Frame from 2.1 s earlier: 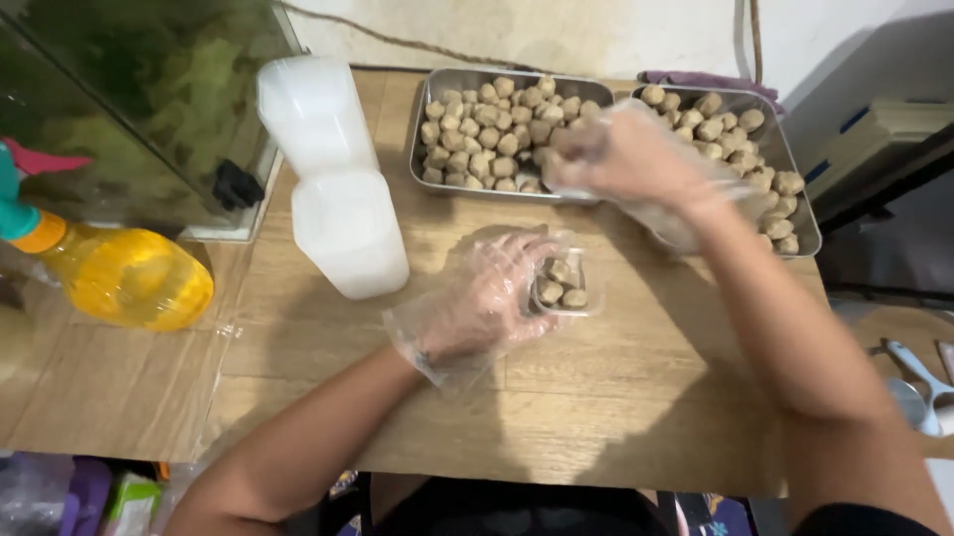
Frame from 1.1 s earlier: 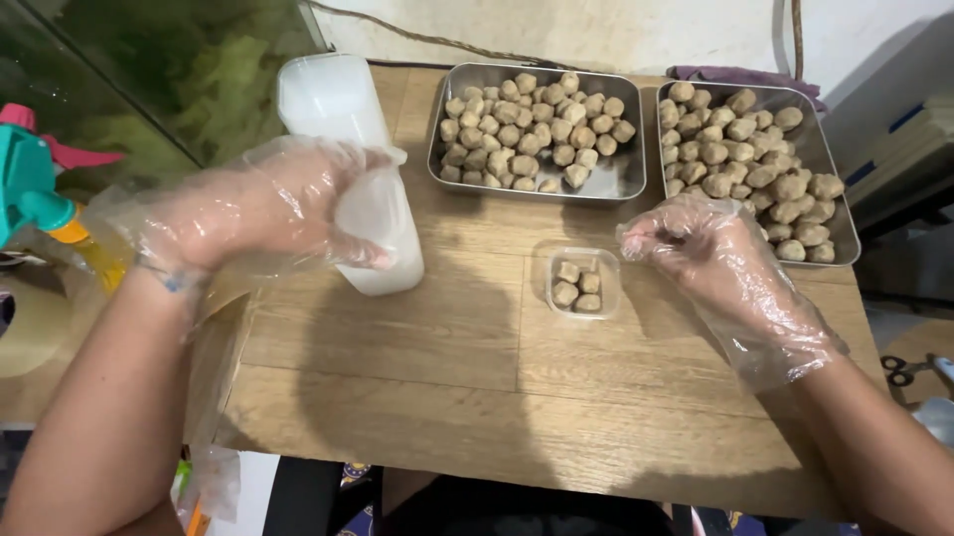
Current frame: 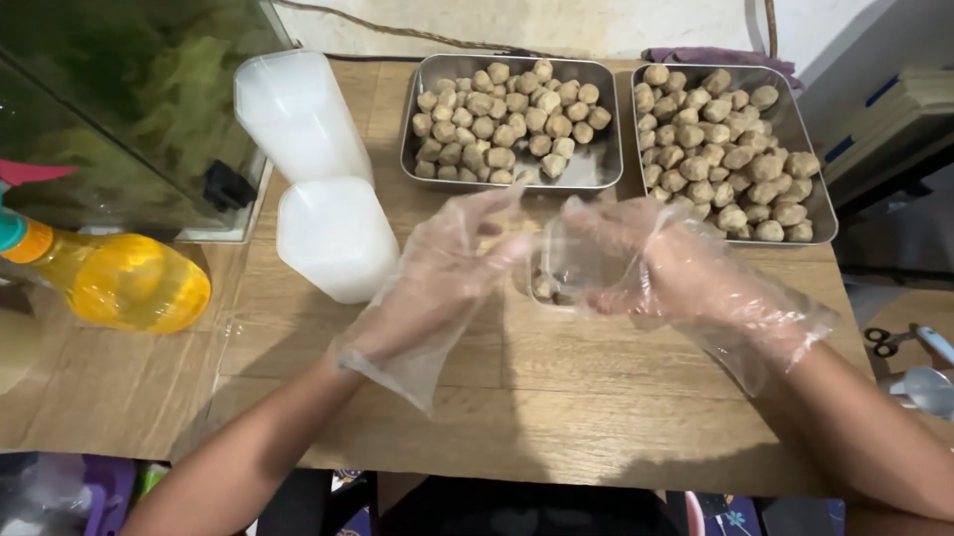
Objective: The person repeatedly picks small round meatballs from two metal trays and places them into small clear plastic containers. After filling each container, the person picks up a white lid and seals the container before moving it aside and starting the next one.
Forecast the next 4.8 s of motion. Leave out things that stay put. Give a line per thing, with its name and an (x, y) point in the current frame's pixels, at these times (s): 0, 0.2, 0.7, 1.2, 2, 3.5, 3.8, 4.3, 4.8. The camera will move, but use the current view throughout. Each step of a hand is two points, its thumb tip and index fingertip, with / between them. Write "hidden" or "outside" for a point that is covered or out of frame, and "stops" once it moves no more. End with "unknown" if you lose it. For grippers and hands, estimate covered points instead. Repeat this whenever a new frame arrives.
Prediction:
small clear plastic container: (563, 277) (563, 277) (643, 332) (797, 437) (797, 437) (797, 437) (797, 437) hidden hidden
small clear plastic container: hidden hidden hidden (279, 91) (281, 94) (578, 295) (569, 282) stops
translucent white lid: (584, 256) (566, 268) (643, 326) (797, 432) (797, 432) (797, 432) (797, 432) hidden hidden
round meatball: hidden hidden hidden hidden hidden hidden (578, 161) (573, 221) (567, 278)
left hand: (536, 246)/(523, 192) (512, 259)/(516, 246) (619, 336)/(631, 304) (416, 145)/(433, 195) (236, 129)/(219, 160) (553, 325)/(548, 309) (542, 316)/(540, 309) (539, 312)/(543, 307) (546, 308)/(540, 307)
right hand: (593, 315)/(564, 215) (583, 320)/(566, 253) (524, 176)/(528, 136) (514, 169)/(496, 153) (618, 228)/(616, 211) (510, 207)/(531, 168) (564, 202)/(566, 191) (599, 294)/(594, 274) (572, 173)/(568, 160)

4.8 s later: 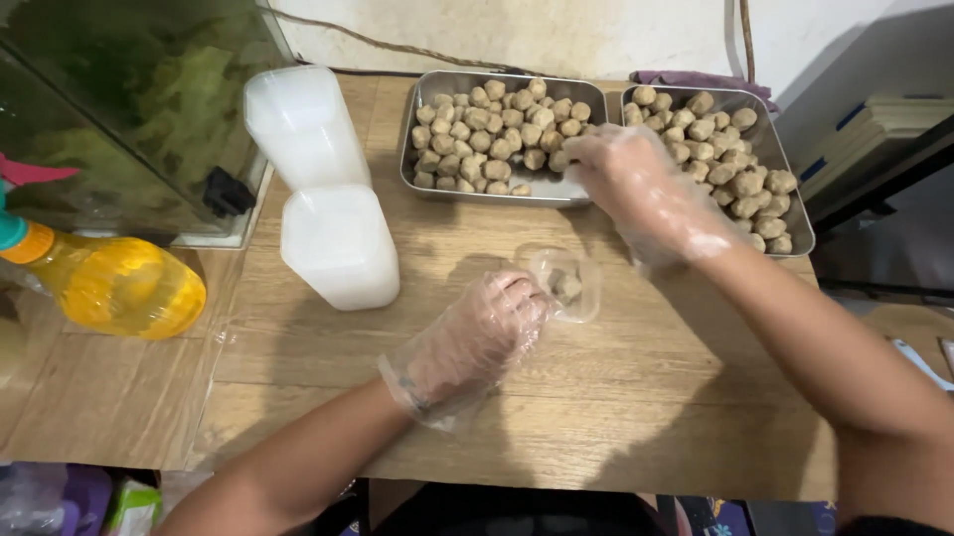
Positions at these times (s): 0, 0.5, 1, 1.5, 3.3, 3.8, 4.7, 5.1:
translucent white lid: hidden hidden hidden (330, 227) (330, 227) (336, 221) (564, 249) (562, 270)
round meatball: hidden (566, 186) (567, 228) (568, 271) (568, 271) (568, 271) hidden hidden
left hand: (544, 313)/(538, 313) (547, 316)/(537, 309) (546, 314)/(540, 307) (549, 333)/(542, 298) (515, 289)/(545, 266) (351, 282)/(396, 168) (592, 290)/(570, 225) (529, 268)/(526, 254)
right hand: (567, 185)/(564, 173) (551, 209)/(552, 199) (585, 301)/(595, 296) (564, 194)/(581, 198) (577, 235)/(573, 241) (601, 220)/(595, 217) (566, 310)/(545, 202) (562, 310)/(530, 233)

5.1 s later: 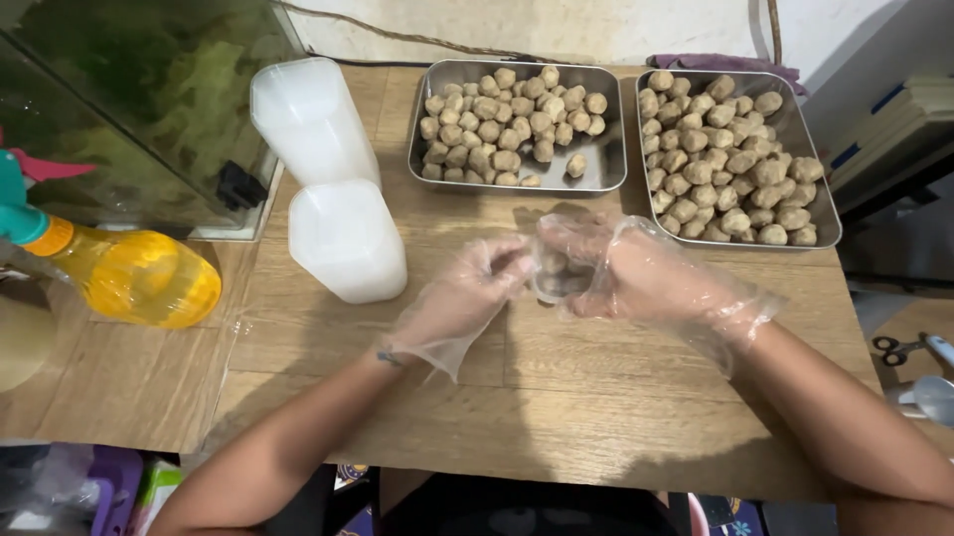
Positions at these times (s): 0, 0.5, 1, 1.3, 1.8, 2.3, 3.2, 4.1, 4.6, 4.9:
small clear plastic container: (566, 272) (622, 305) (764, 397) (764, 397) hidden hidden hidden hidden hidden hidden
small clear plastic container: hidden (294, 101) (294, 101) (301, 104) (285, 43) (572, 291) (575, 293) (567, 277) (557, 271) (547, 265)
translucent white lid: (568, 264) (622, 299) (764, 392) (764, 392) hidden hidden hidden hidden hidden hidden
left hand: (535, 261)/(534, 248) (608, 302)/(619, 287) (416, 140)/(421, 134) (281, 113)/(244, 136) (249, 81)/(239, 126) (571, 329)/(579, 327) (575, 236)/(588, 245) (549, 283)/(568, 227) (542, 242)/(539, 238) (536, 253)/(533, 240)
right hand: (568, 305)/(536, 226) (535, 190)/(533, 144) (516, 153)/(516, 166) (577, 196)/(562, 179) (624, 218)/(616, 208) (628, 248)/(612, 236) (607, 188)/(604, 175) (595, 283)/(579, 273) (532, 175)/(530, 171) (534, 173)/(533, 171)

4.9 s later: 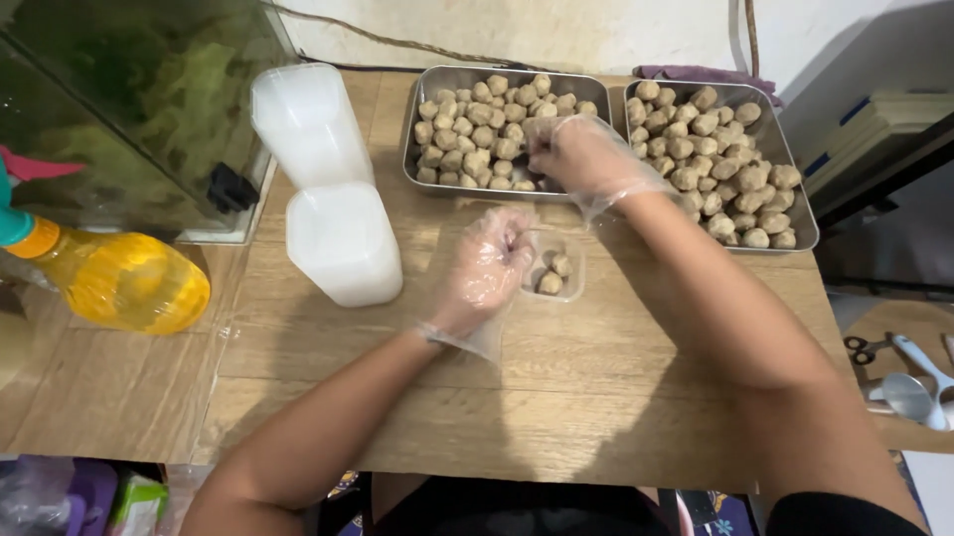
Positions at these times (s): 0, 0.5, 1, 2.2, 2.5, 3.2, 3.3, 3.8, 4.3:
translucent white lid: hidden (340, 226) (340, 226) (340, 226) (348, 217) (429, 129) (492, 142) (560, 241) (550, 248)
round meatball: hidden (561, 152) (547, 251) (547, 251) (547, 251) (547, 251) hidden hidden hidden
left hand: (534, 256)/(532, 243) (513, 217)/(517, 221) (505, 204)/(494, 201) (526, 195)/(518, 177) (375, 279)/(391, 164) (464, 212)/(438, 52) (516, 210)/(492, 70) (528, 236)/(519, 209) (535, 249)/(535, 237)
right hand: (531, 178)/(530, 176) (550, 197)/(541, 179) (542, 173)/(536, 201) (614, 194)/(600, 200) (694, 159)/(685, 147) (631, 171)/(593, 76) (559, 259)/(521, 76) (519, 250)/(505, 162) (489, 230)/(498, 179)

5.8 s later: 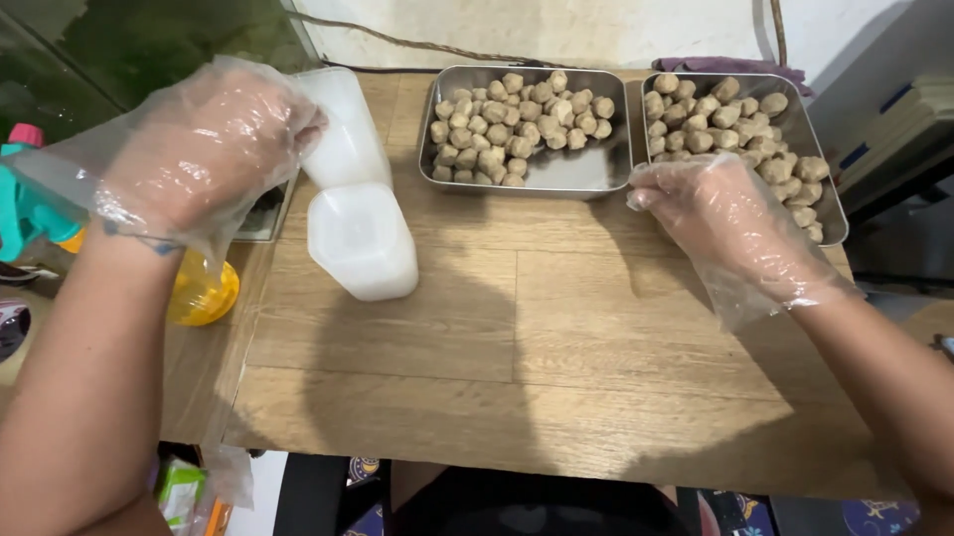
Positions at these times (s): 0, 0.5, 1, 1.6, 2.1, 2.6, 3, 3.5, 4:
small clear plastic container: (319, 104) (324, 57) (564, 299) (566, 271) (566, 262) stops
round meatball: hidden hidden hidden hidden (551, 163) (556, 201) (560, 233) (552, 251) (552, 251)
left hand: (304, 127)/(259, 149) (331, 91)/(293, 143) (557, 330)/(569, 334) (545, 309)/(544, 293) (549, 287)/(543, 289) (551, 295)/(534, 291) (548, 291)/(535, 287) (539, 231)/(542, 217) (543, 151)/(542, 155)
right hand: (639, 195)/(629, 188) (645, 216)/(636, 202) (634, 250)/(621, 243) (559, 147)/(575, 136) (580, 274)/(580, 264) (536, 175)/(533, 169) (564, 247)/(546, 236) (563, 280)/(555, 269) (584, 248)/(574, 242)

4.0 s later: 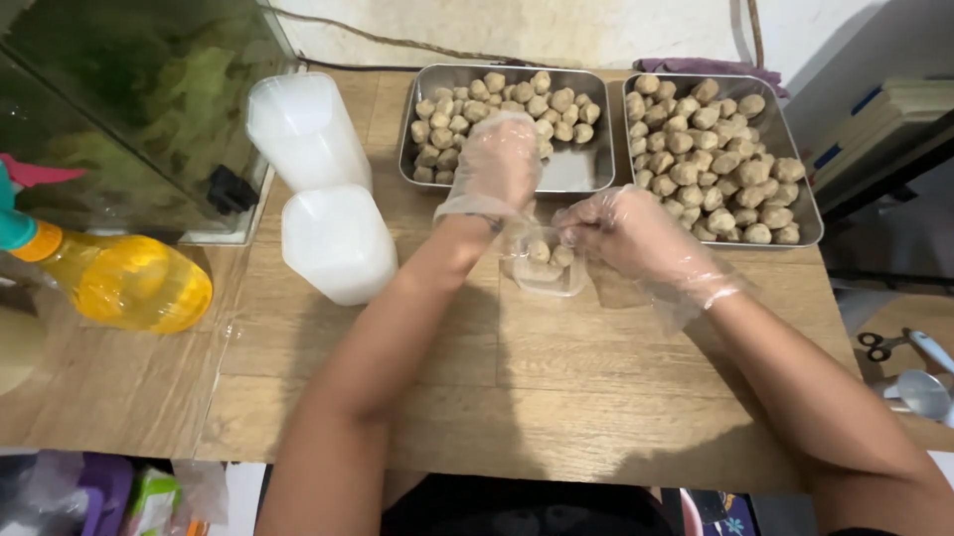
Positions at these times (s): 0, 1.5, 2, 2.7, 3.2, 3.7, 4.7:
small clear plastic container: (549, 262) (538, 257) (542, 268) (542, 268) (542, 268) (542, 269) (633, 313)
translucent white lid: (329, 225) (329, 225) (340, 223) (539, 250) (537, 265) (547, 262) (634, 306)
left hand: (526, 151)/(524, 155) (319, 262)/(316, 255) (352, 277)/(369, 181) (555, 323)/(542, 218) (530, 217)/(510, 194) (520, 246)/(512, 224) (615, 316)/(626, 309)
right hand: (568, 249)/(558, 243) (565, 218)/(536, 247) (547, 238)/(538, 243) (529, 326)/(505, 201) (515, 305)/(506, 251) (514, 233)/(503, 248) (518, 178)/(510, 138)

